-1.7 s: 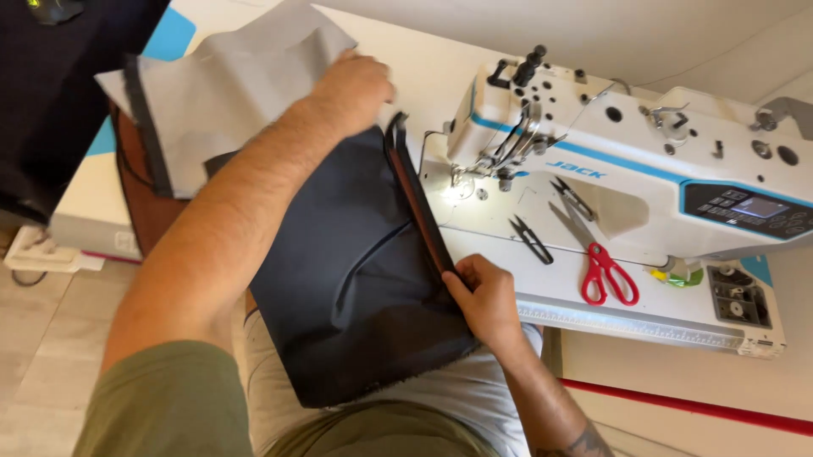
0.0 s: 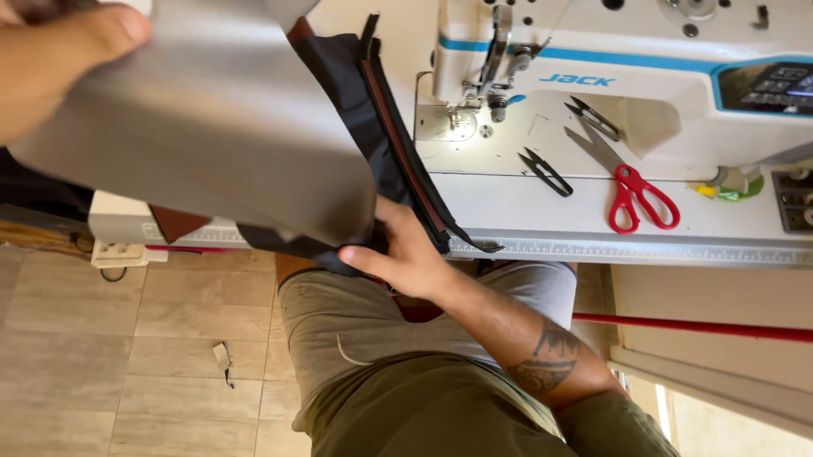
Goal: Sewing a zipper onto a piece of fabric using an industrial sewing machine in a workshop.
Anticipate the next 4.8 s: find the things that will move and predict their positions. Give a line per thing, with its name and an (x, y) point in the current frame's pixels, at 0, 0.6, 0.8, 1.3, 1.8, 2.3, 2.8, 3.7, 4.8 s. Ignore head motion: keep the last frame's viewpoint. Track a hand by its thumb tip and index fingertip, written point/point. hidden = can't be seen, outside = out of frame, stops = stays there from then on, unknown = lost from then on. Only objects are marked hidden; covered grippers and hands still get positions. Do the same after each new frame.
black fabric panel with zipper: (375, 159) (277, 219) (277, 219) (277, 219) (277, 219) (249, 93) (249, 97) (263, 145) (299, 134)
silver-grey lining fabric: (222, 127) (351, 181) (351, 182) (343, 173) (351, 175) (363, 187) (353, 185) (359, 228) (386, 218)
left hand: (134, 23)/(127, 27) (348, 82)/(340, 60) (348, 96)/(342, 66) (351, 98)/(342, 69) (349, 97)/(341, 67) (384, 61)/(361, 42) (378, 65)/(367, 51) (397, 136)/(388, 121) (435, 130)/(426, 109)
right hand: (342, 248)/(338, 220) (436, 208)/(445, 183) (446, 222)/(449, 189) (454, 230)/(443, 224) (460, 216)/(457, 220) (460, 223)/(457, 229) (463, 207)/(467, 181) (457, 127)/(464, 134) (441, 148)/(432, 141)

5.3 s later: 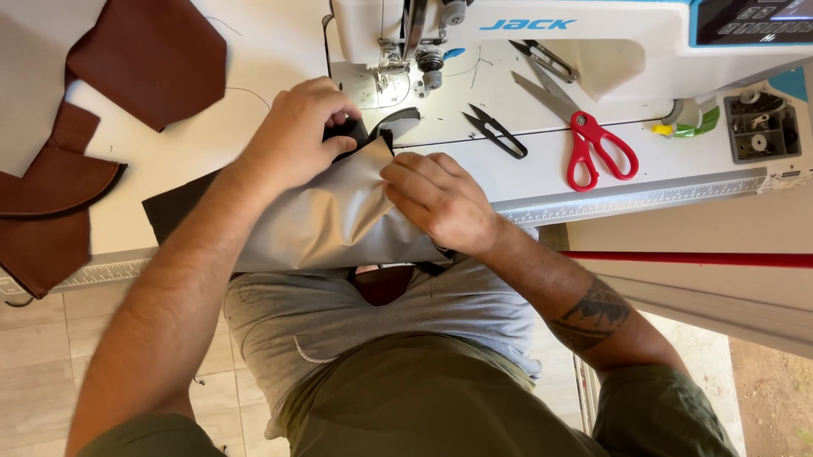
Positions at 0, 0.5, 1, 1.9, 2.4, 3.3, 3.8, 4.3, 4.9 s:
black fabric panel with zipper: (184, 206) (215, 181) (204, 210) (189, 148) (181, 149) (186, 130) (182, 135) (170, 133) (181, 175)
silver-grey lining fabric: (324, 218) (340, 227) (333, 230) (334, 197) (329, 193) (334, 187) (334, 182) (321, 178) (270, 173)
left hand: (353, 144)/(354, 121) (376, 158)/(388, 141) (374, 162)/(359, 141) (372, 103)/(341, 82) (370, 118)/(341, 89) (377, 84)/(352, 48) unknown
right hand: (384, 191)/(386, 191) (391, 205)/(386, 200) (391, 201)/(385, 201) (385, 139)/(379, 138) (379, 145)/(380, 148) (393, 114)/(382, 122) (386, 120)/(378, 121) (384, 138)/(378, 136) (436, 252)/(434, 241)

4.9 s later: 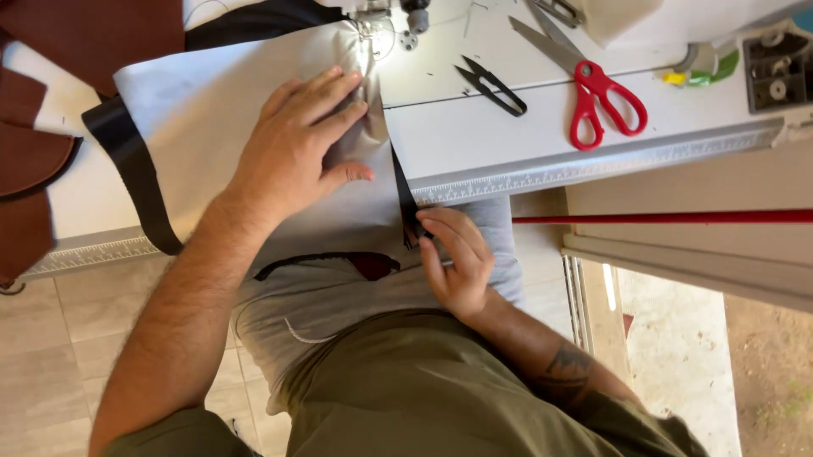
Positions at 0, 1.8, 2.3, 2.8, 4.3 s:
black fabric panel with zipper: (130, 159) (112, 121) (119, 111) (103, 156) (165, 82)
silver-grey lining fabric: (241, 152) (241, 137) (245, 134) (236, 169) (244, 125)
left hand: (374, 177)/(364, 104) (395, 155)/(360, 88) (398, 152)/(362, 85) (394, 171)/(358, 94) (399, 166)/(355, 92)

